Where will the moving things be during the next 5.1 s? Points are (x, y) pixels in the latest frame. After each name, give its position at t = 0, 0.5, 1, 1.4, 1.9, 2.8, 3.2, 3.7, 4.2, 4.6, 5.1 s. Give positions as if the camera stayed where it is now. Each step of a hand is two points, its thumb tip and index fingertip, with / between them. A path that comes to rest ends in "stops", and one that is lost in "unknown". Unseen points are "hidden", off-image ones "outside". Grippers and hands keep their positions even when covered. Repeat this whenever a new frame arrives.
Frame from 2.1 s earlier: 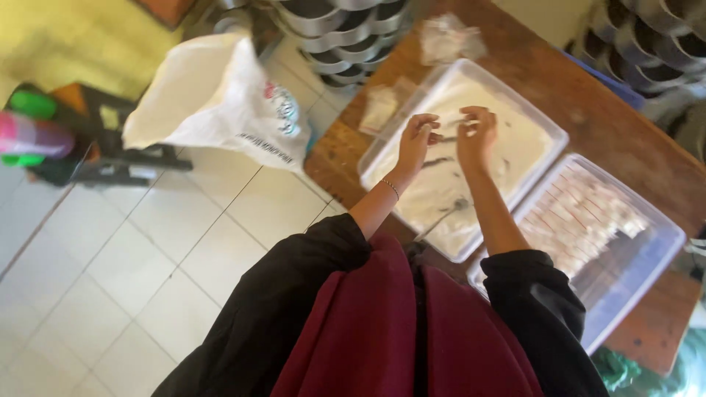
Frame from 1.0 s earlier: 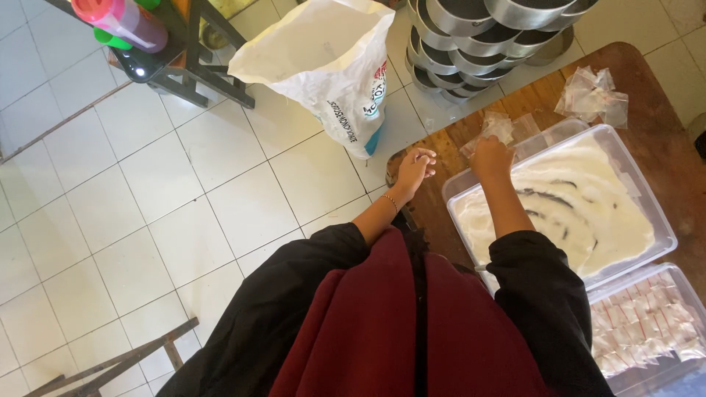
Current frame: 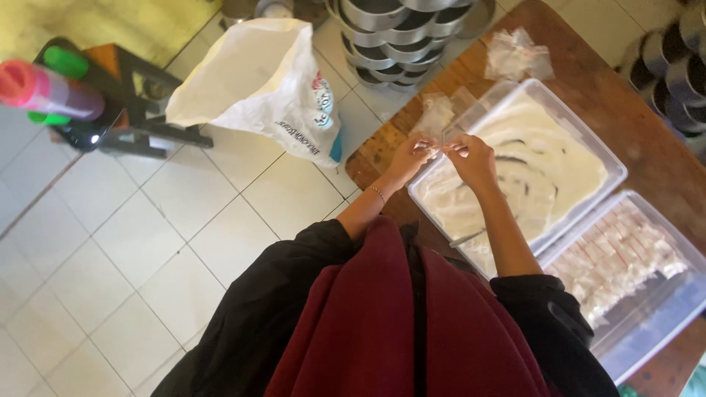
metal spoon: (473, 234) (473, 234) (473, 234) (473, 234) (473, 234) (483, 237) (523, 241) (494, 214) (519, 212) (543, 211) (549, 184)
small clear zip bag: (438, 150) (482, 175) (496, 196) (504, 199) (494, 194) (473, 165) (474, 160) (474, 161) (473, 165) (486, 171) (492, 174)
left hand: (434, 153)/(436, 142) (477, 177)/(479, 172) (498, 194)/(498, 191) (501, 198)/(502, 196) (496, 193)/(505, 179) (471, 161)/(482, 159) (471, 157)/(483, 157) (476, 160)/(480, 157) (477, 161)/(471, 159) (488, 170)/(484, 168) (492, 171)/(489, 168)
right hand: (449, 153)/(449, 145) (486, 181)/(489, 175) (496, 202)/(499, 200) (510, 206)/(508, 204) (498, 205)/(498, 208) (478, 247)/(479, 237) (531, 237)/(528, 234) (506, 217)/(499, 211) (548, 221)/(540, 217) (576, 222)/(567, 216) (585, 189)/(576, 188)

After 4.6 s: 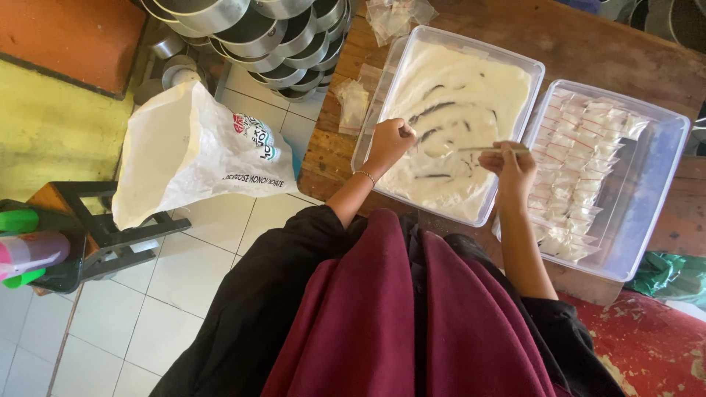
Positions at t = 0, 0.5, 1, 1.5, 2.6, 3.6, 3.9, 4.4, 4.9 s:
metal spoon: (482, 150) (469, 126) (446, 123) (467, 120) (479, 160) (467, 128) (449, 135) (469, 156) (451, 209)
small clear zip bag: (413, 140) (421, 140) (428, 135) (414, 134) (420, 137) (434, 141) (435, 141) (432, 139) (432, 133)
left hand: (413, 138)/(409, 139) (419, 137)/(417, 135) (424, 131)/(422, 130) (412, 125)/(409, 125) (418, 134)/(417, 133) (429, 142)/(430, 138) (433, 138)/(431, 135) (426, 134)/(423, 132) (430, 123)/(423, 128)
right hand: (509, 147)/(501, 145) (495, 117)/(487, 120) (443, 115)/(446, 114) (481, 108)/(477, 113) (509, 155)/(497, 154) (485, 117)/(476, 122) (445, 129)/(451, 128) (467, 155)/(473, 154) (442, 243)/(445, 215)

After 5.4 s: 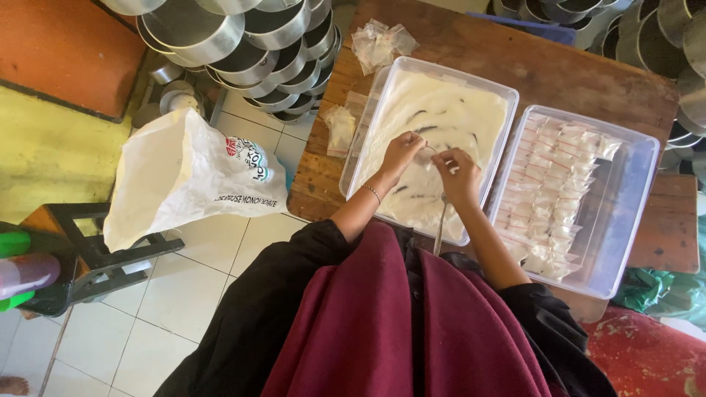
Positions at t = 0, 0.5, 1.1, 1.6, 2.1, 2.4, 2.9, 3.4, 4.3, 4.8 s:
small clear zip bag: (426, 154) (432, 156) (440, 155) (455, 158) (506, 164) (547, 169) (591, 152) (597, 143) (603, 151) hidden
left hand: (428, 142)/(427, 145) (434, 149)/(435, 144) (440, 147)/(439, 143) (457, 145)/(454, 148) (504, 149)/(499, 148) (532, 162)/(534, 159) (554, 168)/(566, 154) (546, 169)/(568, 157) (429, 103)/(436, 89) (317, 153)/(316, 144)
right hand: (433, 159)/(438, 158) (446, 151)/(450, 149) (453, 147)/(456, 147) (464, 149)/(463, 151) (509, 163)/(510, 164) (549, 172)/(551, 174) (592, 155)/(595, 154) (583, 155)/(607, 147) (455, 99)/(449, 89) (340, 152)/(341, 140)

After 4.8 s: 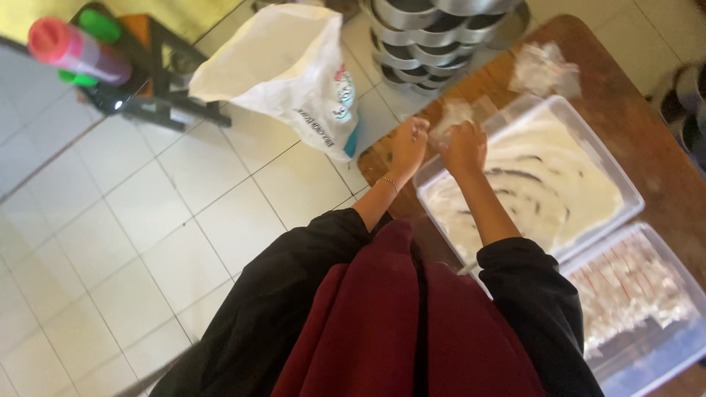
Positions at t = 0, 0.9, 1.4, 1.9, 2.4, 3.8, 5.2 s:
metal spoon: (472, 266) (472, 266) (472, 266) (472, 266) (472, 266) (480, 240) (512, 228)
small clear zip bag: hidden (442, 136) (448, 144) (487, 166) (513, 197) (487, 189) (476, 162)
left hand: (424, 134)/(429, 124) (408, 149)/(413, 142) (437, 141)/(437, 132) (481, 169)/(485, 159) (507, 201)/(507, 199) (492, 185)/(499, 183) (477, 159)/(476, 156)
right hand: (440, 145)/(449, 135) (450, 134)/(455, 136) (455, 143)/(458, 138) (491, 173)/(492, 170) (503, 207)/(512, 205) (482, 251)/(482, 239) (539, 242)/(532, 234)

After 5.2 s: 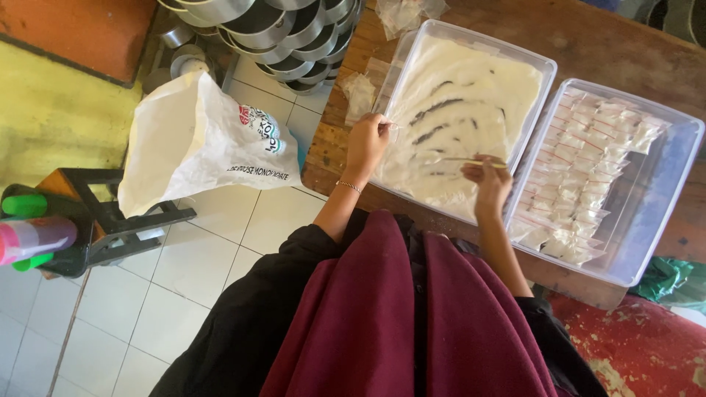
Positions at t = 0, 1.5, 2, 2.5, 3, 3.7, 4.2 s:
metal spoon: (466, 160) (468, 129) (495, 112) (438, 169) (464, 161) (485, 153) (465, 141)
small clear zip bag: (392, 130) (442, 141) (421, 130) (403, 124) (410, 131) (424, 142) (427, 147)
left hand: (391, 128)/(388, 126) (436, 132)/(435, 133) (414, 120)/(412, 121) (397, 118)/(395, 117) (406, 125)/(401, 124) (417, 137)/(418, 139) (420, 138)/(420, 139)
right hand: (490, 158)/(480, 156) (467, 117)/(469, 118) (528, 106)/(518, 101) (457, 155)/(440, 161) (508, 156)/(485, 155) (542, 147)/(514, 150) (513, 124)/(490, 131)

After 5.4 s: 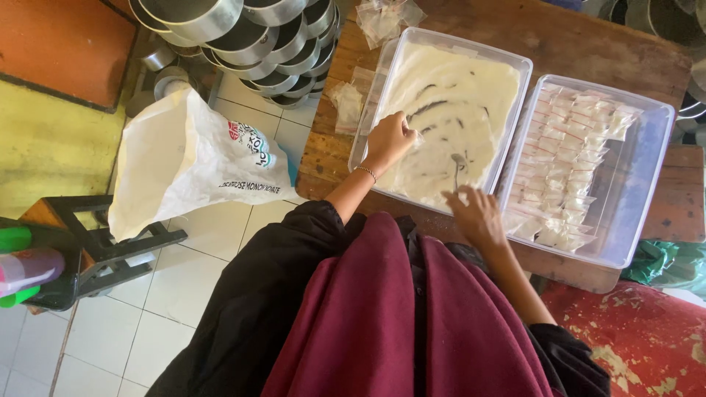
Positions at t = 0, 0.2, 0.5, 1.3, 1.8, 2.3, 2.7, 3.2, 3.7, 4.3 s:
metal spoon: (457, 181) (448, 195) stops
small clear zip bag: (416, 139) (408, 134) (428, 148) (431, 147) (433, 148) (433, 150) (429, 150) (428, 148) (435, 155) (473, 158)
left hand: (410, 133)/(404, 134) (406, 133)/(398, 134) (420, 142)/(412, 146) (426, 144)/(428, 137) (439, 135)/(437, 131) (436, 134)/(436, 133) (431, 133)/(431, 135) (434, 134)/(433, 136) (435, 144)/(435, 141) (475, 143)/(477, 147)
right hand: (447, 198)/(448, 192) (435, 215)/(444, 199) (430, 160)/(439, 144) (445, 140)/(444, 141) (450, 137)/(449, 139) (450, 137)/(448, 139) (448, 136)/(446, 141) (436, 137)/(438, 138) (449, 142)/(446, 145) (487, 149)/(483, 152)

